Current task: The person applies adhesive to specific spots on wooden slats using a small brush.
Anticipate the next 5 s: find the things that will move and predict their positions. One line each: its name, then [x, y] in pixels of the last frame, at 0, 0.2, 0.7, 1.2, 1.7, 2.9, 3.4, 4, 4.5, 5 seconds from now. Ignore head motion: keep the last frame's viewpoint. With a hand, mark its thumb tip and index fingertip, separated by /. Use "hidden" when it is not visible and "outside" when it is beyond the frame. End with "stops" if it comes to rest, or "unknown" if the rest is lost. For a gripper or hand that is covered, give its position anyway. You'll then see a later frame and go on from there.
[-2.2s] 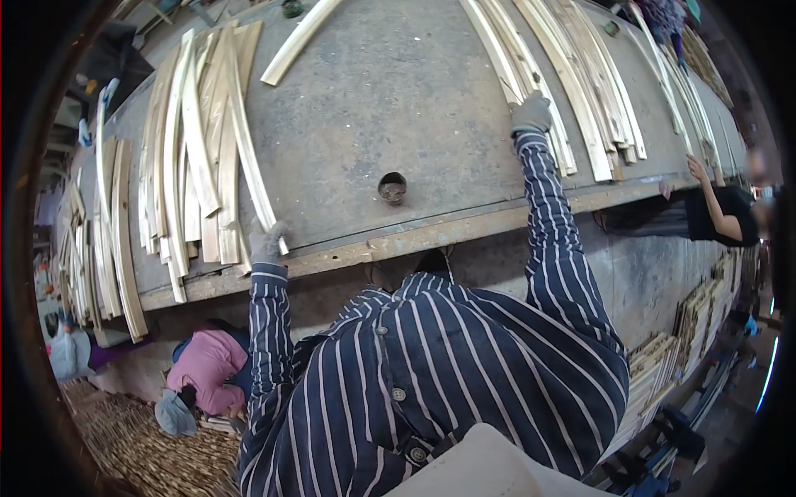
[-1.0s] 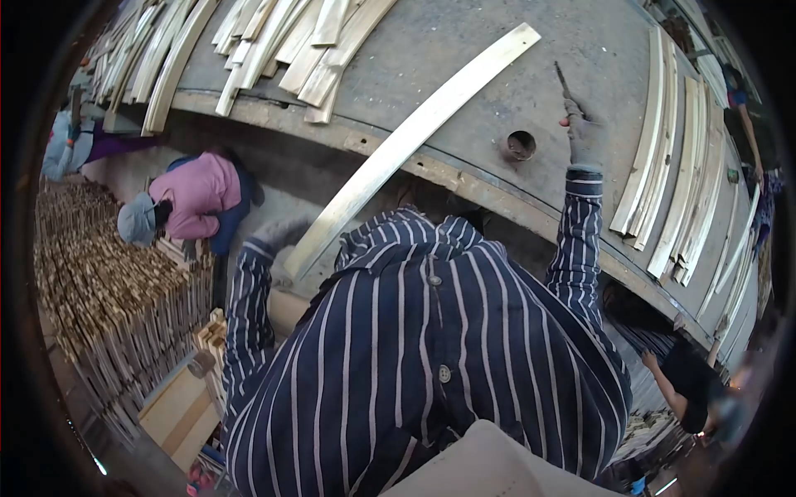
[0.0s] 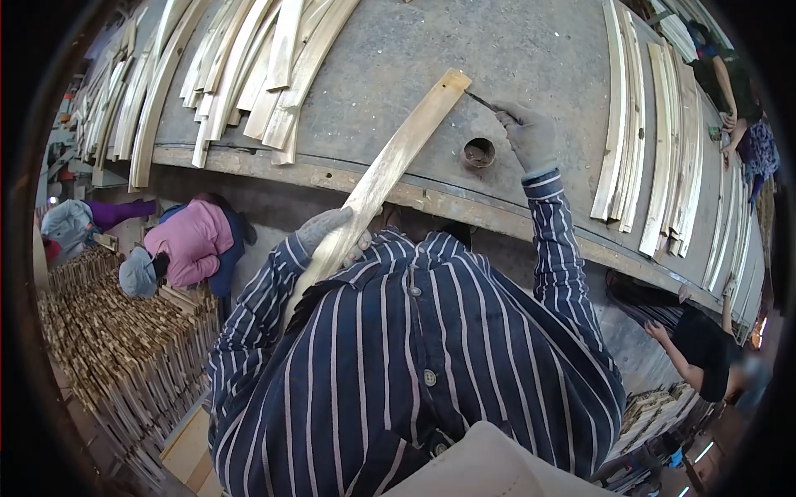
small thin applicator brush: [488, 104] [500, 141] [491, 160] [478, 161] [454, 106] [452, 104] [450, 106] [449, 108] [455, 104] [486, 135]
left hand: [348, 205]/[372, 220] [346, 198]/[375, 219] [346, 196]/[370, 219] [343, 196]/[368, 221] [331, 210]/[362, 235] [332, 210]/[357, 234] [331, 211]/[354, 236] [331, 210]/[355, 234] [333, 213]/[360, 234] [339, 213]/[355, 229]
right hand: [499, 113]/[498, 105] [512, 135]/[511, 130] [495, 159]/[497, 155] [489, 161]/[488, 165] [467, 110]/[464, 99] [464, 110]/[452, 103] [460, 111]/[452, 101] [457, 111]/[448, 103] [462, 108]/[453, 99] [496, 139]/[494, 136]

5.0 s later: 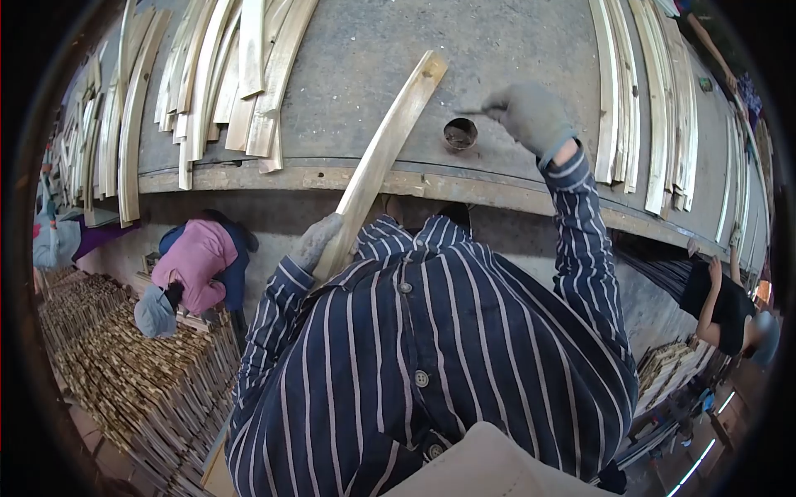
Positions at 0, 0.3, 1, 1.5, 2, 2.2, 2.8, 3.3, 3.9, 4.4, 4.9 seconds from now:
long pale wooden slat: [359, 195] [366, 198] [369, 201] [361, 200] [355, 198] [352, 198] [349, 194] stops
small thin applicator brush: [480, 112] [474, 142] [482, 109] [478, 96] [481, 99] [481, 98] [479, 99] [483, 89] [477, 96] stops
left hand: [338, 215]/[356, 227] [361, 226]/[355, 199] [370, 234]/[353, 190] [363, 232]/[350, 188] [357, 229]/[344, 183] [355, 229]/[341, 181] [353, 224]/[342, 176] [345, 223]/[337, 175] stops
right hand: [491, 115]/[488, 112] [480, 142]/[479, 140] [486, 120]/[482, 118] [486, 104]/[483, 96] [493, 110]/[485, 102] [496, 113]/[488, 105] [494, 116]/[483, 104] [490, 99]/[487, 91] [489, 109]/[481, 97] [491, 107]/[486, 98] [483, 113]/[478, 103]

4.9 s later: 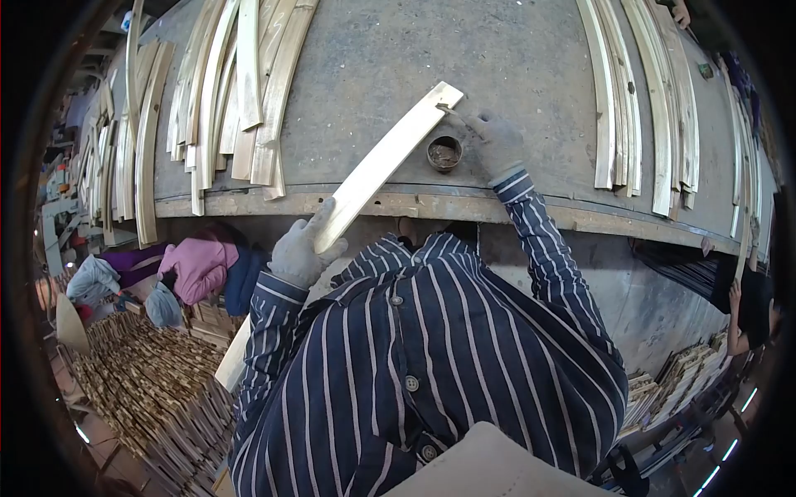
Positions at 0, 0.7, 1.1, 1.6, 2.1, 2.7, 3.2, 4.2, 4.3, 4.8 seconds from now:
small thin applicator brush: [463, 116] [460, 121] [465, 113] [458, 118] [462, 114] [461, 116] [458, 117] [467, 110] [474, 106] [461, 99]
left hand: [341, 246]/[328, 200] [337, 245]/[327, 199] [339, 245]/[328, 198] [339, 245]/[329, 200] [341, 245]/[327, 199] [338, 245]/[328, 200] [340, 244]/[329, 200] [341, 245]/[328, 201] [340, 246]/[328, 202] [319, 237]/[344, 245]
right hand: [470, 129]/[465, 120] [469, 125]/[464, 115] [473, 120]/[468, 114] [463, 125]/[460, 118] [476, 129]/[464, 115] [470, 128]/[464, 118] [468, 129]/[460, 122] [470, 116]/[471, 110] [473, 112]/[474, 106] [473, 111]/[468, 99]

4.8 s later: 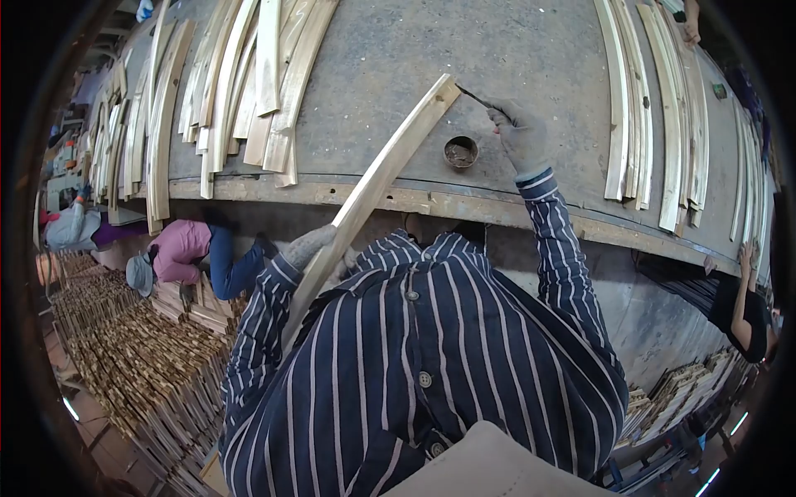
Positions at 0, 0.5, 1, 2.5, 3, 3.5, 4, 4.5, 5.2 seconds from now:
long pale wooden slat: [351, 217] [357, 223] [358, 222] [361, 221] [362, 214] [372, 208] [379, 204] stops
small thin applicator brush: [481, 101] [450, 104] [453, 102] [450, 107] [457, 85] [460, 93] [484, 92] [493, 93] [497, 97]
left hand: [330, 227]/[354, 237] [331, 221]/[368, 239] [331, 223]/[369, 242] [337, 224]/[373, 241] [336, 221]/[370, 239] [338, 229]/[364, 244] [338, 232]/[365, 246] [338, 233]/[361, 245] [336, 233]/[356, 242]
right hand: [493, 113]/[488, 101] [466, 117]/[449, 100] [470, 116]/[455, 100] [466, 119]/[456, 107] [472, 104]/[458, 85] [480, 108]/[466, 94] [505, 112]/[489, 90] [514, 114]/[499, 95] [516, 120]/[502, 100]

